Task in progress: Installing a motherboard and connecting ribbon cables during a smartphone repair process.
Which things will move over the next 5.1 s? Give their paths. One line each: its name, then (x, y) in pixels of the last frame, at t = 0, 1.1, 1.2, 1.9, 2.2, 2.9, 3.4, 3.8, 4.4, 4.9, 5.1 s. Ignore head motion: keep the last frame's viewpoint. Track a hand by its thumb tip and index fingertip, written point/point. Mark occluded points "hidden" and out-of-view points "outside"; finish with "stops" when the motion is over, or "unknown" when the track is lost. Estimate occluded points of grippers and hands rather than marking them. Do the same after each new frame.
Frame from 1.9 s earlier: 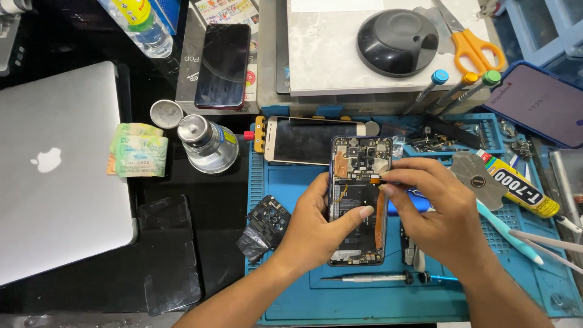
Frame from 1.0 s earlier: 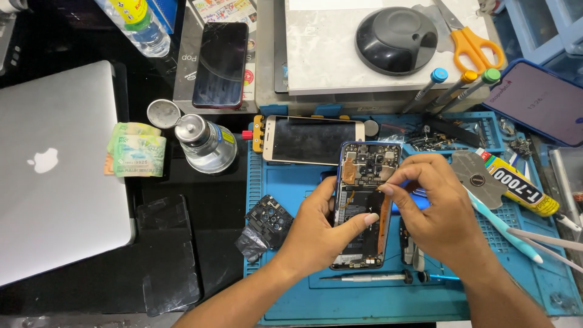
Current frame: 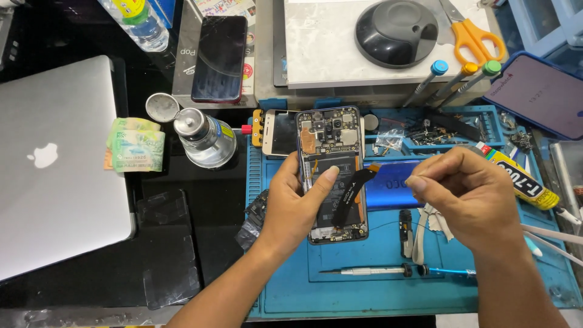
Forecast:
opened smartphone with exposed battery: (332, 175) (303, 160) (307, 161) (322, 153) (351, 156) (359, 253) (346, 253) stops
black ribbon flex cable: (351, 192) (399, 190) (390, 197) (390, 174) stops
left hand: (334, 171)/(332, 148) (304, 154)/(298, 137) (306, 155)/(300, 136) (325, 170)/(314, 143) (333, 205)/(324, 156) (356, 191)/(369, 177) (352, 187)/(364, 185) (349, 185)/(360, 182) (351, 188)/(361, 179) (353, 188)/(360, 189) (355, 190)/(361, 191)
right hand: (415, 181)/(424, 182) (418, 160)/(413, 148) (404, 168)/(398, 156) (375, 185)/(403, 126) (420, 161)/(458, 114) (389, 201)/(377, 168) (381, 214)/(367, 189) (376, 212)/(375, 187) (375, 212)/(374, 199) (370, 208)/(375, 194) (369, 207)/(368, 188)

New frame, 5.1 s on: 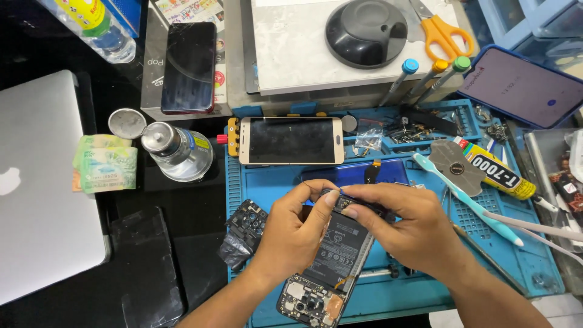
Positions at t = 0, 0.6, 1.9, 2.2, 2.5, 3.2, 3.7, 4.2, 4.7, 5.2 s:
opened smartphone with exposed battery: (331, 261) (334, 261) (330, 260) (334, 259) (335, 258) (344, 258) (341, 257) (338, 260) (332, 260) (330, 259)
left hand: (333, 196)/(341, 196) (331, 199)/(345, 184) (334, 201)/(343, 191) (329, 202)/(341, 175) (344, 217)/(345, 173) (354, 224)/(353, 183) (348, 218)/(344, 172) (337, 208)/(345, 177) (329, 198)/(338, 185) (320, 190)/(337, 185)
right hand: (349, 212)/(347, 193) (355, 210)/(350, 192) (353, 209)/(346, 200) (365, 204)/(356, 196) (370, 203)/(359, 194) (355, 208)/(357, 198) (379, 203)/(366, 179) (369, 217)/(372, 193) (366, 217)/(369, 202) (365, 212)/(364, 202)

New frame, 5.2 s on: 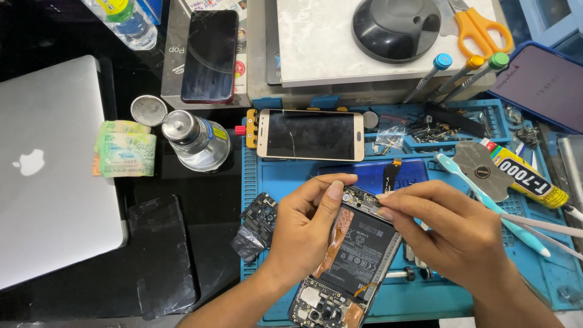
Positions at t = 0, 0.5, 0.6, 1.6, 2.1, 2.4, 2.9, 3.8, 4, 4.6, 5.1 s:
opened smartphone with exposed battery: (347, 259) (348, 261) (348, 261) (348, 261) (346, 258) (345, 258) (348, 260) (349, 256) (349, 257) (365, 255) (368, 256)
left hand: (340, 187)/(357, 183) (343, 188)/(357, 183) (342, 188)/(357, 183) (338, 185)/(352, 178) (346, 188)/(353, 180) (347, 190)/(353, 181) (351, 193)/(357, 184) (351, 195)/(358, 187) (354, 197)/(358, 188) (375, 226)/(373, 176) (380, 233)/(376, 181)
right hand: (387, 213)/(386, 202) (387, 211)/(387, 202) (387, 211)/(388, 202) (384, 206)/(387, 197) (381, 212)/(381, 202) (381, 214)/(377, 202) (382, 220)/(385, 200) (382, 219)/(383, 197) (383, 220)/(380, 198) (395, 204)/(390, 184) (386, 208)/(383, 185)

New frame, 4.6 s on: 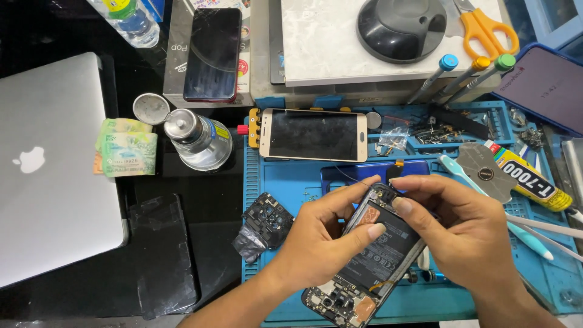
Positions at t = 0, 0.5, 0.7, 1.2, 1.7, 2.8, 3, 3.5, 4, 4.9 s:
opened smartphone with exposed battery: (369, 256) (372, 257) (374, 258) (374, 258) (375, 259) (376, 262) (377, 261) (372, 259) (375, 270) (358, 270)
left hand: (379, 227)/(377, 177) (384, 234)/(380, 182) (386, 235)/(382, 186) (384, 231)/(378, 182) (386, 231)/(382, 186) (385, 229)/(383, 187) (386, 230)/(385, 189) (375, 223)/(372, 184) (376, 226)/(369, 182) (368, 219)/(374, 191)
right hand: (399, 205)/(394, 185) (390, 210)/(387, 186) (393, 206)/(388, 191) (394, 209)/(387, 186) (391, 206)/(387, 194) (389, 206)/(384, 193) (390, 205)/(383, 191) (417, 191)/(392, 176) (400, 201)/(383, 169) (400, 197)/(374, 169)

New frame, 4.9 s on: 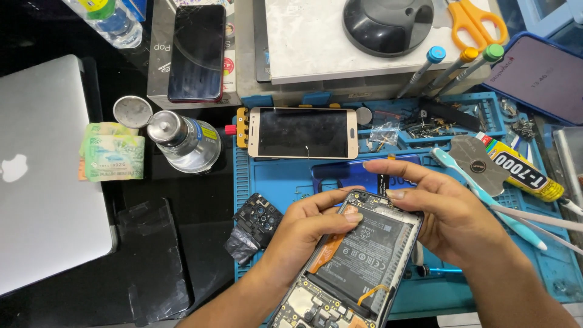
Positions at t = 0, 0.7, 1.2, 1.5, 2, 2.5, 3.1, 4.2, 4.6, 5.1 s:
opened smartphone with exposed battery: (351, 269) (346, 208) (324, 164) (311, 170) (304, 171) (311, 167) (331, 180) (316, 171) (316, 173) (310, 169)
left hand: (359, 217)/(366, 188) (272, 165)/(328, 166) (266, 185)/(295, 158) (315, 183)/(306, 156) (316, 184)/(302, 158) (330, 189)/(303, 150) (346, 198)/(329, 154) (333, 186)/(311, 146) (295, 167)/(312, 159) (294, 164)/(297, 176)
right hand: (391, 193)/(365, 165) (419, 163)/(405, 135) (401, 176)/(390, 139) (382, 193)/(363, 169) (359, 218)/(346, 197) (351, 226)/(339, 214) (376, 196)/(359, 166) (349, 231)/(339, 212) (353, 231)/(340, 218) (366, 224)/(349, 200)

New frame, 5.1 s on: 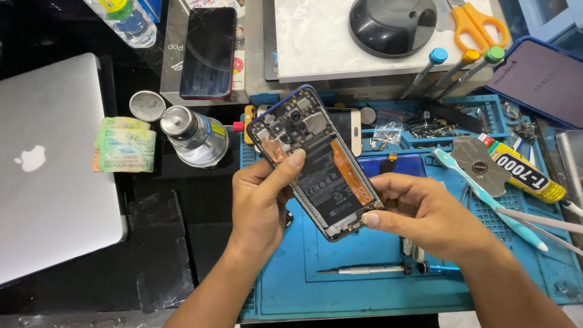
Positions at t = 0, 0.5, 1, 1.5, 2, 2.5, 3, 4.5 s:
opened smartphone with exposed battery: (315, 163) (239, 121) (256, 124) (266, 129) (303, 144) (358, 186) (338, 243) (328, 256)
left hand: (300, 157)/(302, 168) (214, 132)/(220, 127) (236, 134)/(230, 134) (245, 136)/(238, 139) (284, 152)/(281, 136) (298, 158)/(345, 161) (356, 201)/(357, 210) (355, 212)/(334, 225)
right hand: (368, 218)/(352, 194) (432, 156)/(419, 135) (426, 158)/(415, 140) (391, 185)/(385, 179) (385, 191)/(384, 156) (435, 158)/(420, 137) (392, 190)/(385, 164) (385, 225)/(373, 202)

